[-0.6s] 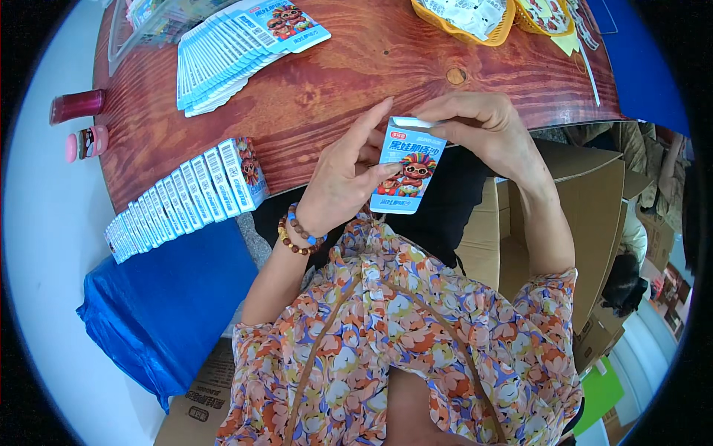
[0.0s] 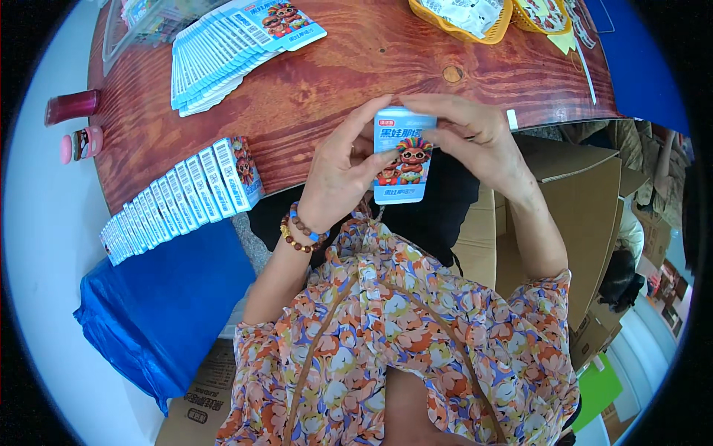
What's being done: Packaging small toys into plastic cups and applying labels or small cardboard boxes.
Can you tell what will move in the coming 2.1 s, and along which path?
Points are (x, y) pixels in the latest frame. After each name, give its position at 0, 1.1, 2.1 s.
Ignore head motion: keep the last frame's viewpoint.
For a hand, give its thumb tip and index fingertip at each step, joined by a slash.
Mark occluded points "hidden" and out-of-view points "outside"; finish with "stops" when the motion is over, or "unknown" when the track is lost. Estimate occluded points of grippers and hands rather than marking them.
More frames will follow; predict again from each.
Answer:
small blue cartoon-printed cardboard box: (403, 156) (416, 151) (365, 117)
left hand: (395, 157)/(383, 96) (394, 144)/(379, 88) (379, 138)/(334, 84)
right hand: (431, 131)/(409, 103) (432, 110)/(417, 92) outside

